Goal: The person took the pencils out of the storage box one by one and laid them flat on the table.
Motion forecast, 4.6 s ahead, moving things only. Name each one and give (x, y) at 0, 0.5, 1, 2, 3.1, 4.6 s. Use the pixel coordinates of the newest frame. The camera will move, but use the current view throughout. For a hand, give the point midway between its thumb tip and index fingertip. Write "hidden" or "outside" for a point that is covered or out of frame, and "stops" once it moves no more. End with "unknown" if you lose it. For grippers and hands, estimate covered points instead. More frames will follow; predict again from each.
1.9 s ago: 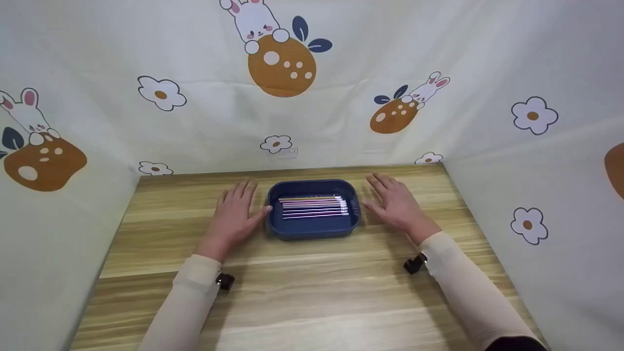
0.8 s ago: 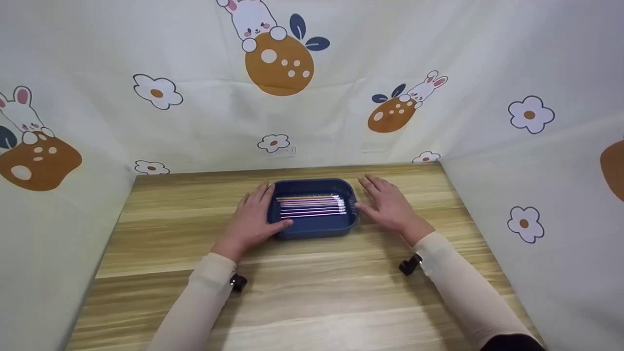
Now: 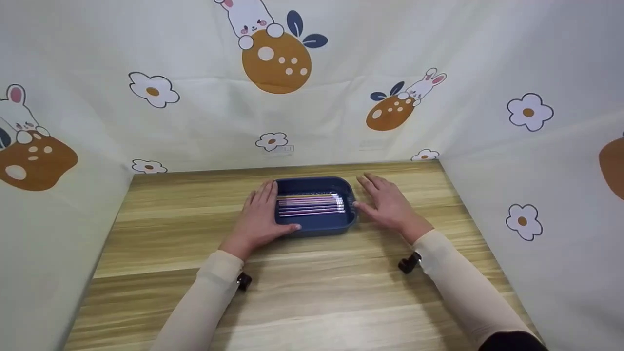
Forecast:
blue striped pencil: (312, 214) (312, 214) (312, 214) (309, 214) (310, 217) (345, 187)
right hand: (352, 193) (336, 194) (311, 211) (305, 219) (305, 220) (338, 192)

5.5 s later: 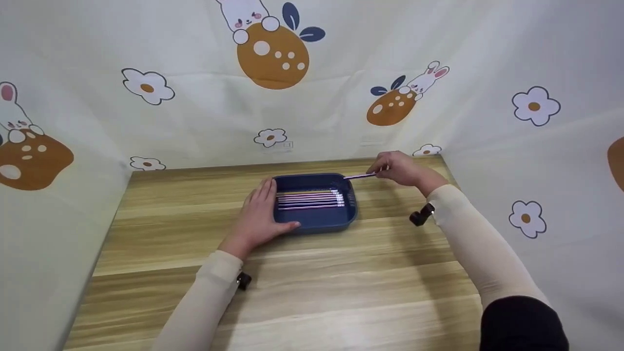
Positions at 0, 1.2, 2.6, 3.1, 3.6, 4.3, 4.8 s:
right hand: (369, 178) (377, 176) (374, 185) (374, 185) (357, 174) (313, 195) (302, 207)

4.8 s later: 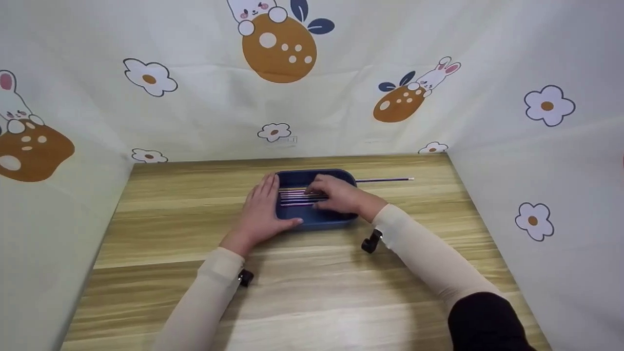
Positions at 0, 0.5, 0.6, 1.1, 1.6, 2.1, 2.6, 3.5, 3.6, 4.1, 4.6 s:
red striped pencil: (312, 204) (311, 204) (311, 204) (312, 205) (311, 207) (311, 207) (313, 204) (326, 196) (329, 196) (345, 194) (362, 190)
right hand: (305, 204) (302, 208) (302, 209) (302, 209) (303, 210) (303, 210) (304, 208) (317, 200) (321, 200) (336, 197) (352, 195)

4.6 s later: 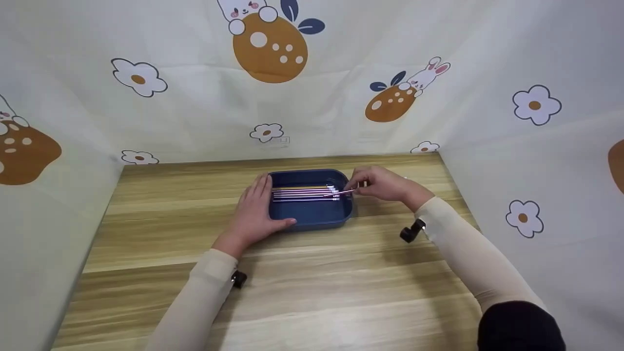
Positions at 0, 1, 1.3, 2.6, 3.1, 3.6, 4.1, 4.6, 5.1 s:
red striped pencil: (355, 190) (378, 183) stops
right hand: (345, 195) (370, 187) (374, 186) (371, 188) stops

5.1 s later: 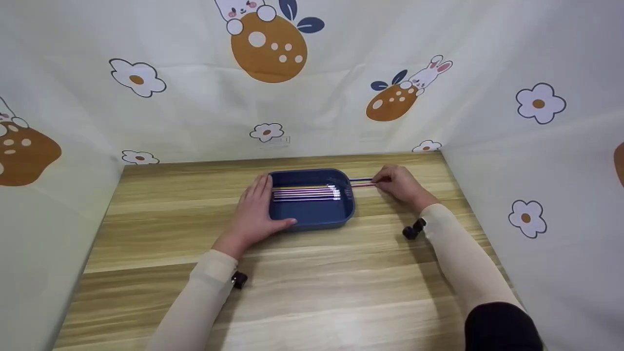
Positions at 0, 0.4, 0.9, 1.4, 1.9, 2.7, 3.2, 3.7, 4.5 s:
right hand: (370, 186) (361, 178) (328, 181) (307, 194) (301, 203) stops

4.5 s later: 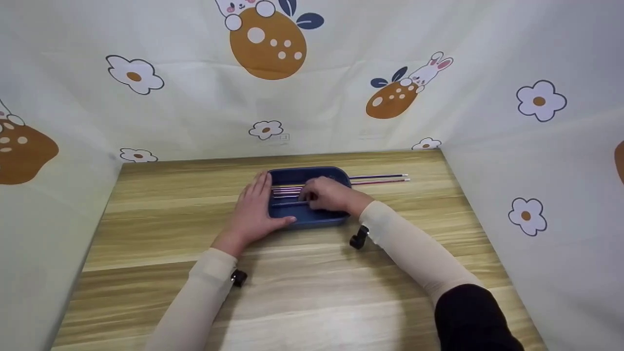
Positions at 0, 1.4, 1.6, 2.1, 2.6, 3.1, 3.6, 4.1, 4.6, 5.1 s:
blue striped pencil: (305, 202) (313, 198) (315, 197) (325, 195) (343, 191) (359, 189) (372, 185) (380, 184) (383, 184) (385, 185)
right hand: (301, 205) (310, 201) (312, 201) (322, 198) (340, 194) (354, 193) (366, 189) (375, 187) (379, 186) (381, 187)

